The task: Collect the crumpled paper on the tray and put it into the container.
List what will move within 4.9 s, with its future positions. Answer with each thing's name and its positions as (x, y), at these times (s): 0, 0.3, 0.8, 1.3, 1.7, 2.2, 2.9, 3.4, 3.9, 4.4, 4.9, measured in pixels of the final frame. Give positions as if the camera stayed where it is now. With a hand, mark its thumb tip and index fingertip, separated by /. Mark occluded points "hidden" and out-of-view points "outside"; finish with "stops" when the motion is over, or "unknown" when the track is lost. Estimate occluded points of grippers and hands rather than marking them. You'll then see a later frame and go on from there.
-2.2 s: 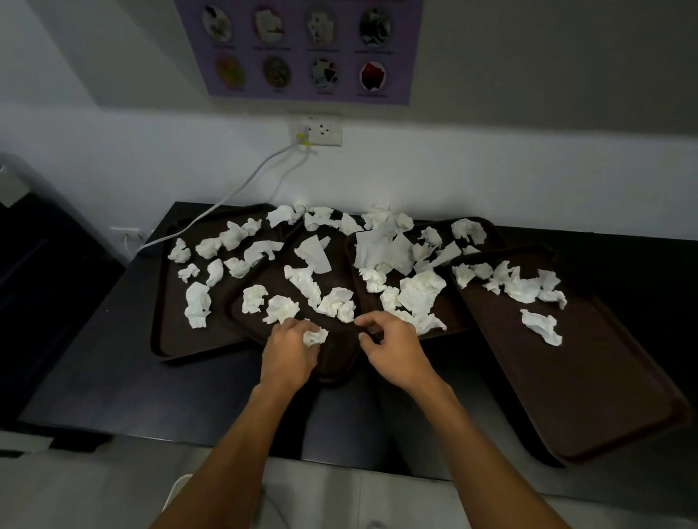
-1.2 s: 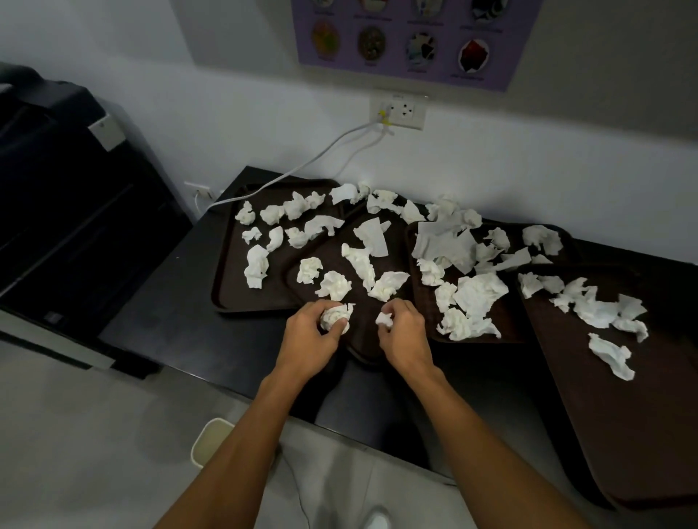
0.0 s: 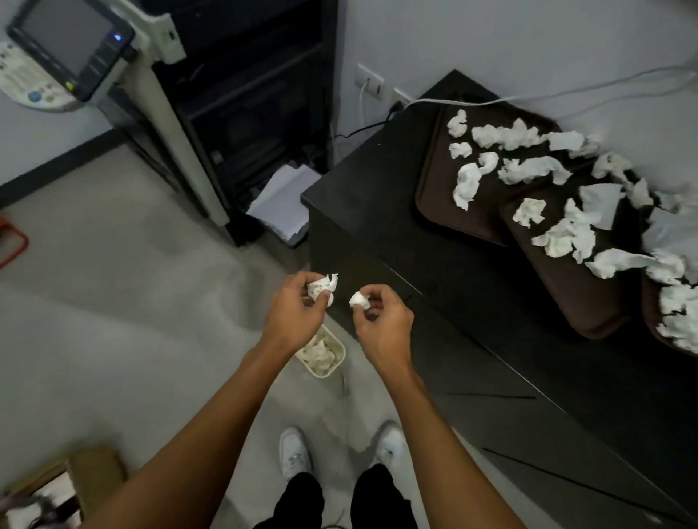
crumpled white paper: (323, 288) (302, 300) (286, 319) (280, 335) (306, 332) hidden hidden hidden hidden hidden hidden
small white paper wad: (359, 301) (337, 303) (313, 316) hidden hidden hidden hidden hidden hidden hidden hidden
left hand: (327, 292)/(325, 279) (306, 305)/(303, 297) (289, 320)/(286, 317) (282, 336)/(280, 334) (311, 337)/(302, 325) (301, 341)/(298, 337) (342, 297)/(343, 290) (493, 273)/(493, 260) outside outside outside
right hand: (357, 307)/(362, 293) (337, 312)/(340, 299) (313, 318)/(314, 313) (323, 338)/(322, 326) (332, 353)/(332, 341) (328, 342)/(329, 331) (361, 309)/(365, 285) (520, 300)/(539, 270) outside outside outside

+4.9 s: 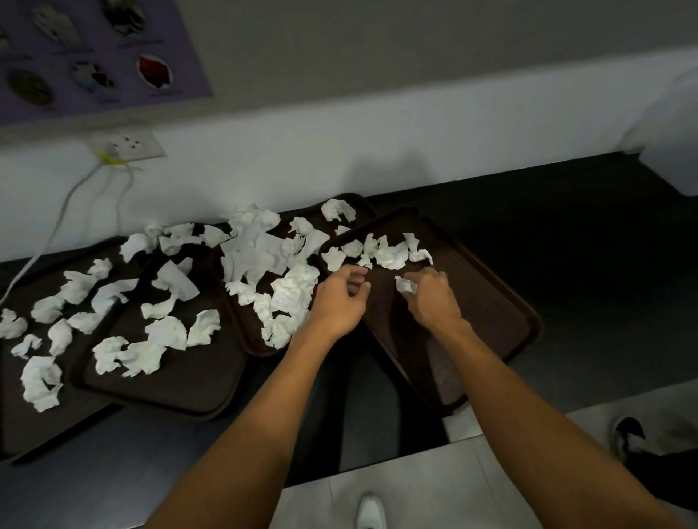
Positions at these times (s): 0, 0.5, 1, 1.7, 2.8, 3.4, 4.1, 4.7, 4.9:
long crumpled white paper: (406, 285) (421, 299) (437, 301) (379, 297) (37, 513) outside outside hidden hidden
twisted white paper: (417, 250) (417, 250) (423, 261) (324, 255) outside outside outside outside outside
left hand: (366, 283)/(365, 272) (407, 262)/(413, 246) (415, 254)/(421, 250) (336, 259)/(332, 250) outside outside outside outside outside
right hand: (408, 294)/(406, 282) (429, 306)/(422, 301) (444, 308)/(439, 303) (384, 294)/(382, 289) (54, 494)/(52, 490) outside outside outside outside

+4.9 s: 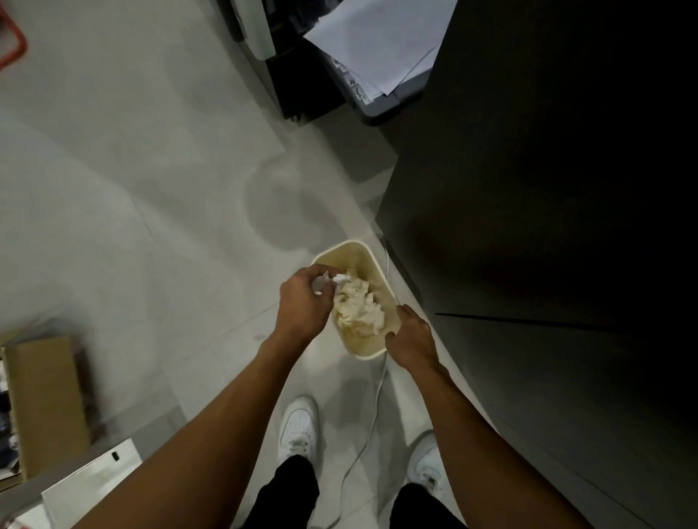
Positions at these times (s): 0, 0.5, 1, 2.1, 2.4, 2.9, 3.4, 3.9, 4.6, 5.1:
left hand: (333, 280)/(340, 275) (349, 312)/(347, 294) (374, 305)/(375, 283) unknown
right hand: (392, 333)/(396, 308) (401, 327)/(398, 316) (439, 325)/(449, 281) unknown

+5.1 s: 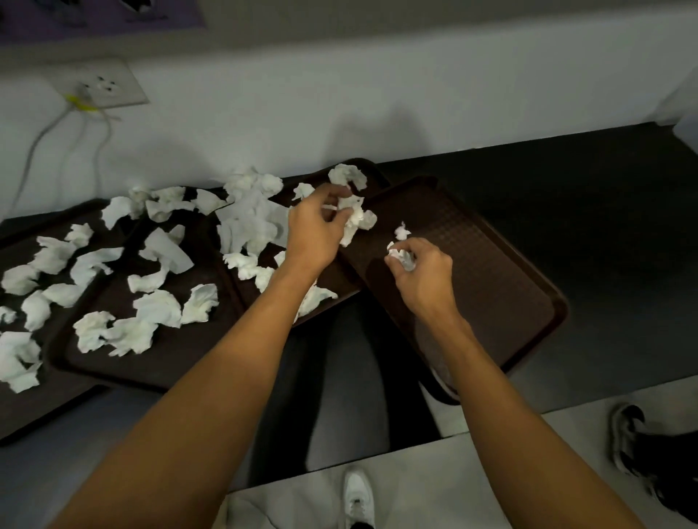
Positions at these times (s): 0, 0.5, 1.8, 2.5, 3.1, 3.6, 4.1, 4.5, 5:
wide crumpled white paper: (400, 256) (269, 318) outside outside hidden hidden hidden hidden hidden
crumpled white paper: (349, 215) (208, 308) outside outside outside hidden hidden hidden hidden
left hand: (349, 209)/(350, 196) (211, 316)/(198, 297) outside outside outside outside outside outside outside
right hand: (390, 258)/(393, 249) (257, 319)/(266, 312) outside outside outside/(170, 520) outside/(166, 519) outside outside outside

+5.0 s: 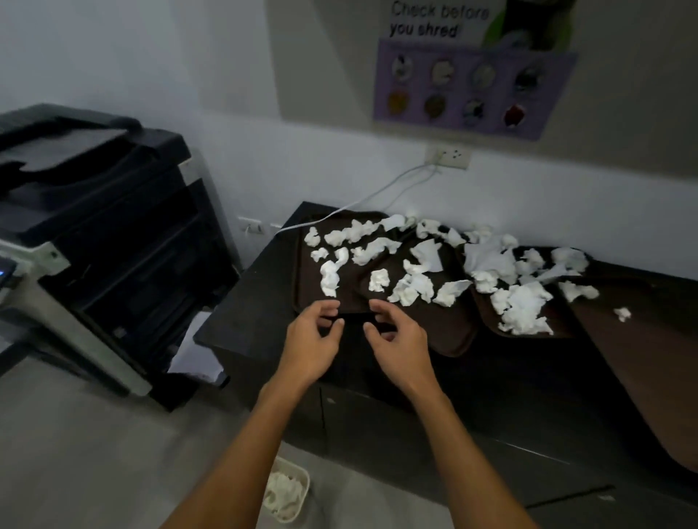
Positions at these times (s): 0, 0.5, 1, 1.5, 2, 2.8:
tiny white paper scrap: (623, 314) (623, 314) (623, 314) (625, 320) (642, 320) (622, 310)
left hand: (341, 322)/(339, 304) (532, 295)/(533, 279) (606, 293)/(607, 282) (607, 286)/(611, 275) (601, 296)/(607, 281) (591, 291)/(594, 279)
right hand: (367, 324)/(372, 300) (569, 298)/(574, 279) (644, 311)/(650, 294) (630, 322)/(621, 313) (644, 321)/(641, 312) (623, 308)/(622, 301)

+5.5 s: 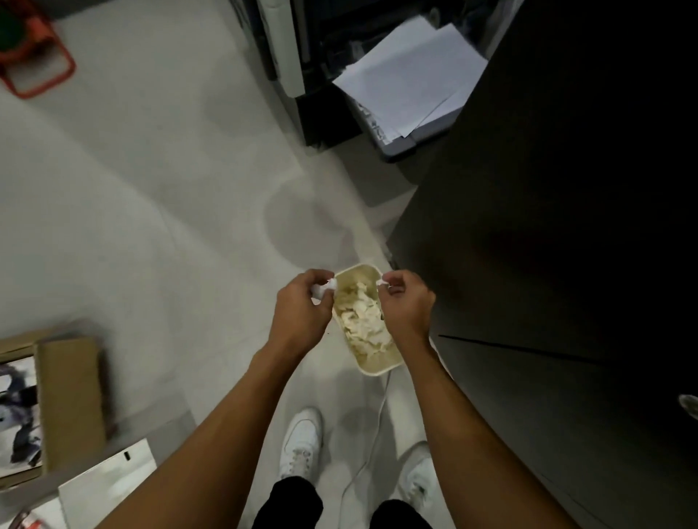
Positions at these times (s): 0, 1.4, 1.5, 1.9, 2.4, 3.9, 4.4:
left hand: (333, 288)/(333, 279) (335, 315)/(339, 301) (342, 311)/(346, 296) (396, 312)/(401, 282) unknown
right hand: (382, 288)/(382, 280) (402, 319)/(403, 294) (407, 316)/(409, 290) (471, 325)/(482, 275) unknown

